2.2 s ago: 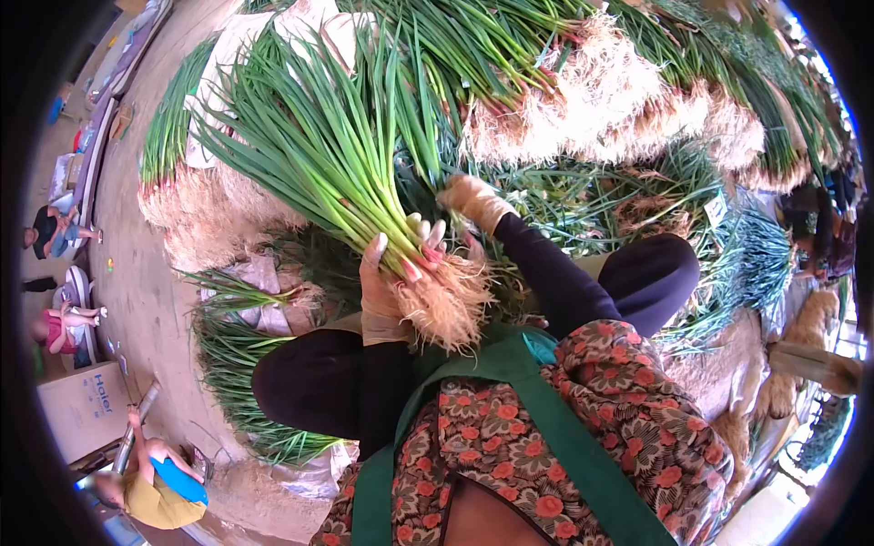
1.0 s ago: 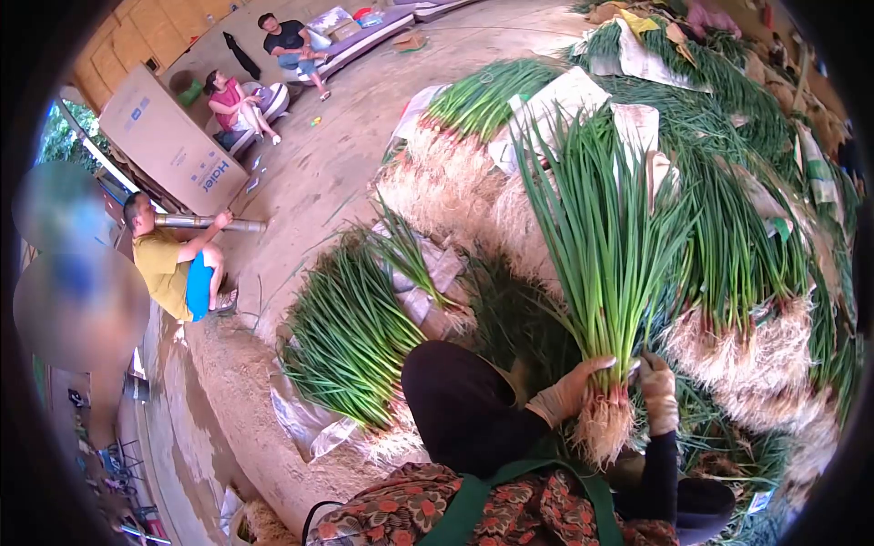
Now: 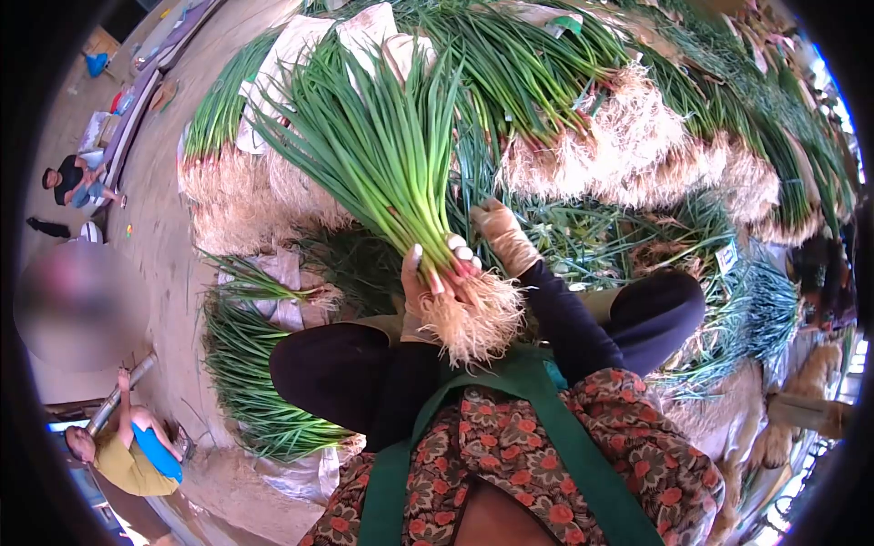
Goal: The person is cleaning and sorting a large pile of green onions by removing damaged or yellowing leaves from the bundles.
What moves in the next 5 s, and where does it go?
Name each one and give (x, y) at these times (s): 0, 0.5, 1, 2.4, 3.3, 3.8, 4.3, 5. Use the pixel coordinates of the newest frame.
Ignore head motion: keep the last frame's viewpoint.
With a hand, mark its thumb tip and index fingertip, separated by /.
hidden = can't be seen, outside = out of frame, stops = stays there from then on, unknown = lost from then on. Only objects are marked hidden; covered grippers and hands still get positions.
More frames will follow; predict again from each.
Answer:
large bunch of green onions: (406, 198) (432, 148) (354, 136) (291, 392) hidden hidden hidden hidden
bunch of green onions: hidden hidden hidden hidden (479, 158) (447, 191) (415, 176) (442, 178)
left hand: (412, 246)/(450, 235) (495, 162)/(510, 172) (404, 97)/(443, 97) (289, 410)/(287, 404) (467, 213)/(480, 210) (458, 237)/(462, 239) (436, 216)/(446, 218) (455, 221)/(461, 221)
right hand: (464, 215)/(467, 214) (557, 236)/(531, 236) (554, 238)/(542, 217) (514, 245)/(504, 242) (486, 224)/(479, 229) (460, 195)/(453, 205) (504, 217)/(497, 212) (464, 252)/(462, 252)

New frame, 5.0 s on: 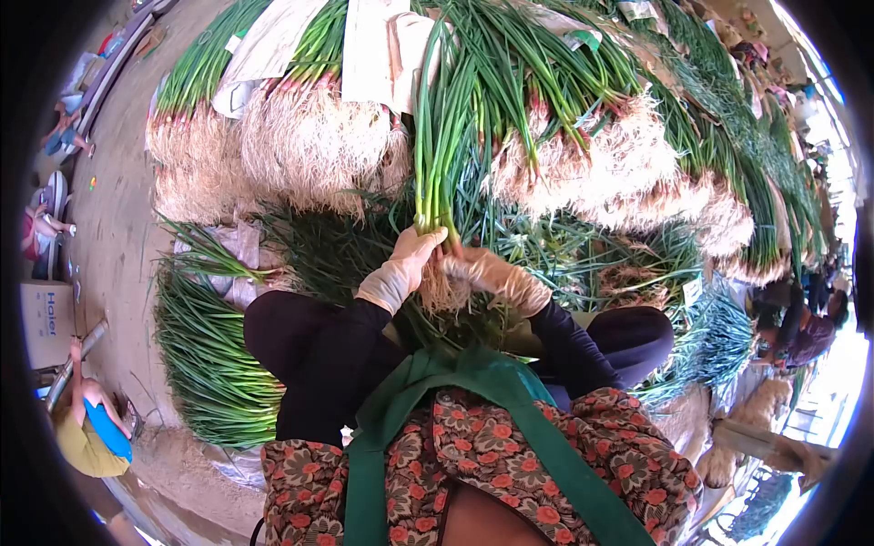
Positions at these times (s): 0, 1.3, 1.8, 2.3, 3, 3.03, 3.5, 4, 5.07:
bunch of green onions: (433, 177) (428, 183) (445, 193) (439, 185) (437, 184) (437, 184) (428, 183) (429, 178) (418, 165)
left hand: (439, 225)/(444, 225) (436, 225)/(443, 235) (458, 248)/(459, 244) (444, 238)/(441, 225) (455, 239)/(451, 237) (456, 239)/(451, 237) (442, 232)/(449, 231) (441, 225)/(454, 223) (431, 216)/(439, 213)
right hand: (448, 262)/(443, 259) (461, 205)/(443, 201) (462, 210)/(463, 217) (459, 242)/(461, 235) (454, 221)/(458, 218) (448, 226)/(451, 223) (454, 210)/(447, 228) (486, 225)/(493, 227) (477, 228)/(472, 221)

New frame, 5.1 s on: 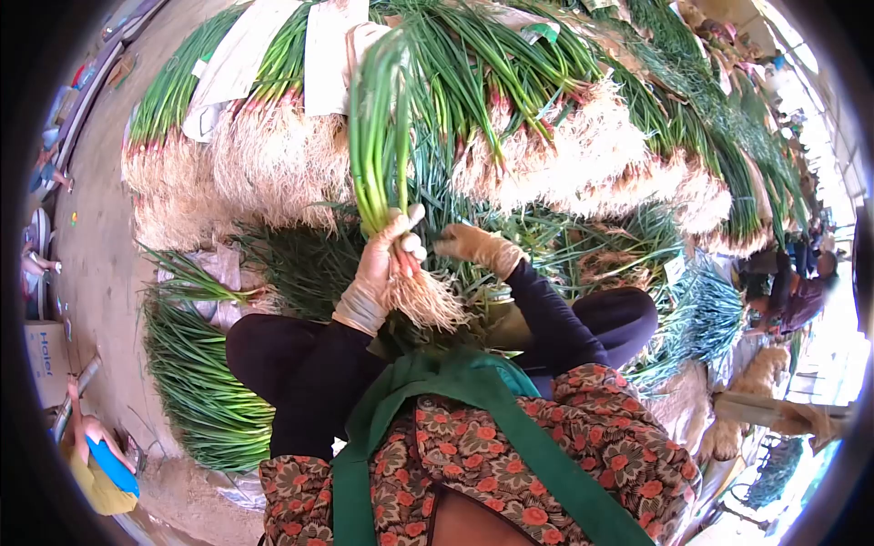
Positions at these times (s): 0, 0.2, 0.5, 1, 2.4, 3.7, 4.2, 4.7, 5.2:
bunch of green onions: (381, 171) (391, 172) (392, 179) (406, 187) (386, 178) (383, 163) (397, 183) (391, 182) (398, 171)
left hand: (398, 219)/(406, 216) (402, 219)/(419, 212) (418, 231)/(423, 227) (428, 243)/(426, 240) (405, 225)/(411, 224) (414, 213)/(416, 217) (423, 234)/(426, 236) (410, 226)/(416, 239) (413, 213)/(428, 218)
right hand: (447, 228)/(443, 221) (508, 189)/(506, 176) (454, 236)/(441, 236) (422, 234)/(416, 245) (419, 213)/(418, 210) (523, 161)/(529, 152) (438, 233)/(425, 246) (458, 191)/(455, 195) (448, 216)/(451, 211)

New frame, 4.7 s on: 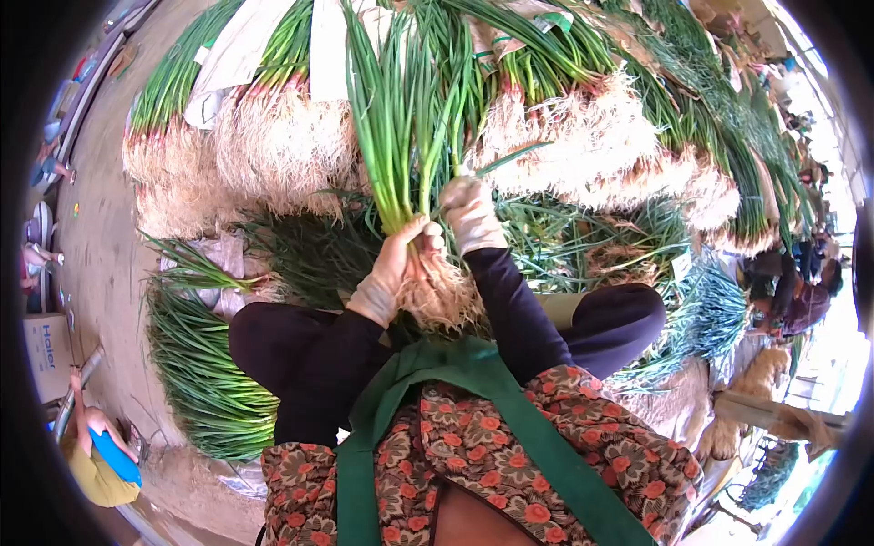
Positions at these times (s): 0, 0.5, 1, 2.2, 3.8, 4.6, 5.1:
bunch of green onions: (400, 171) (407, 159) (419, 166) (414, 134) (420, 170) (426, 169) (390, 164)
left hand: (419, 217)/(425, 230) (422, 203)/(437, 208) (441, 224)/(441, 247) (434, 182)/(446, 185) (441, 229)/(448, 235) (442, 226)/(449, 234) (386, 212)/(406, 213)
right hand: (468, 180)/(465, 184) (456, 205)/(460, 200) (457, 209)/(445, 220) (488, 186)/(482, 171) (470, 249)/(478, 249) (453, 200)/(450, 191) (535, 203)/(540, 201)

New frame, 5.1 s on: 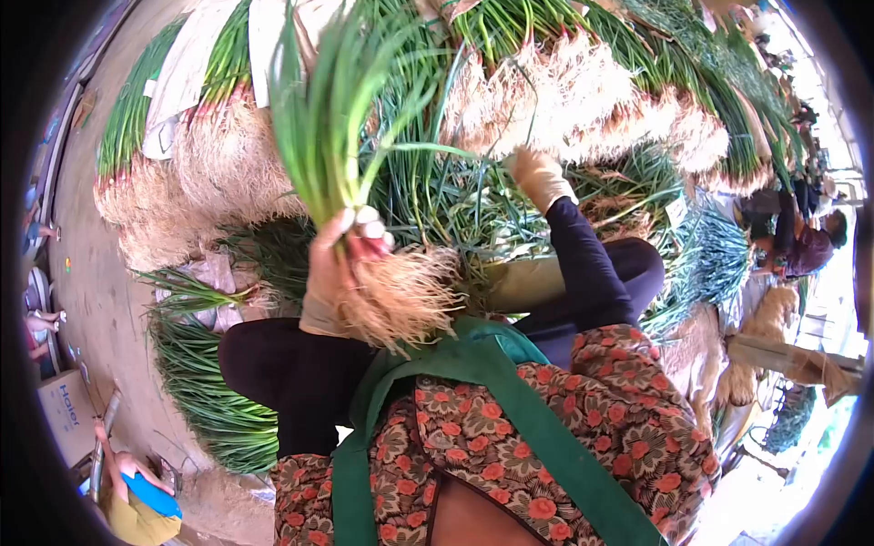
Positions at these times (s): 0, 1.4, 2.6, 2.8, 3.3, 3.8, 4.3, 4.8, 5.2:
bunch of green onions: (335, 157) (372, 158) (291, 112) (258, 123) (296, 101) (370, 119) (352, 142) (371, 152) (391, 136)
woven sack with green patch: outside outside outside (356, 2) (409, 85) (430, 143) stops
left hand: (339, 207)/(362, 203) (381, 204)/(414, 192) (348, 170)/(356, 159) (319, 170)/(327, 152) (379, 152)/(382, 127) (408, 174)/(411, 173) (379, 183)/(399, 178) (402, 204)/(420, 207) (406, 211)/(426, 219)
right hand: (511, 166)/(516, 162) (638, 122)/(632, 107) outside (397, 47)/(400, 46) (395, 176)/(385, 169) (481, 179)/(478, 179) (481, 152)/(468, 153) (432, 189)/(418, 184) (432, 189)/(428, 193)

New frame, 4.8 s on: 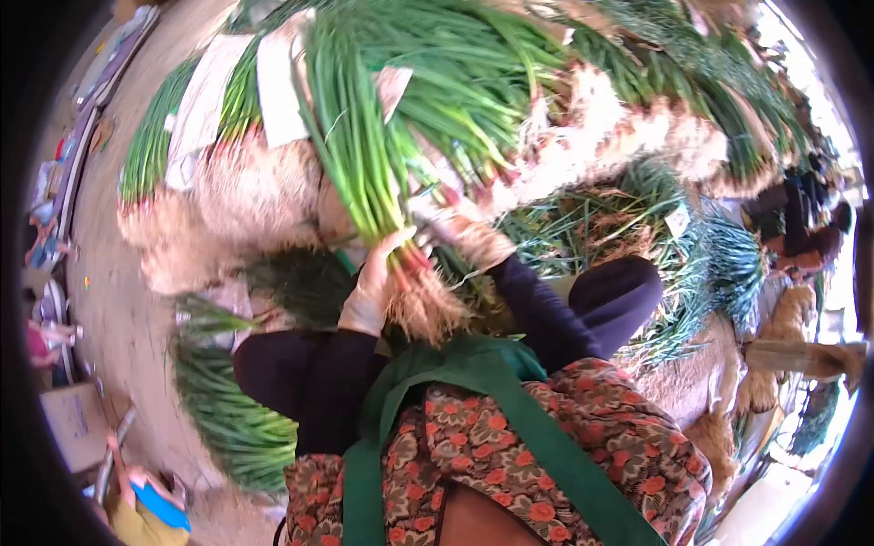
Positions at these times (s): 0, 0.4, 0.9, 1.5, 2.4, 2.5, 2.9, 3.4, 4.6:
bunch of green onions: (369, 184) (381, 169) (379, 183) (344, 194) (369, 191) (372, 186) (374, 186) (373, 197) (375, 193)
left hand: (397, 229)/(415, 232) (398, 234)/(418, 241) (407, 240)/(422, 255) (375, 240)/(392, 239) (395, 232)/(416, 234) (406, 234)/(422, 237) (401, 241)/(412, 246) (404, 242)/(420, 241) (397, 234)/(413, 230)
right hand: (425, 215)/(414, 211) (430, 217)/(426, 221) (426, 212)/(428, 176) (430, 250)/(422, 250) (453, 290)/(439, 283) (455, 227)/(440, 241) (448, 203)/(425, 213) (418, 215)/(417, 204) (477, 246)/(466, 234)

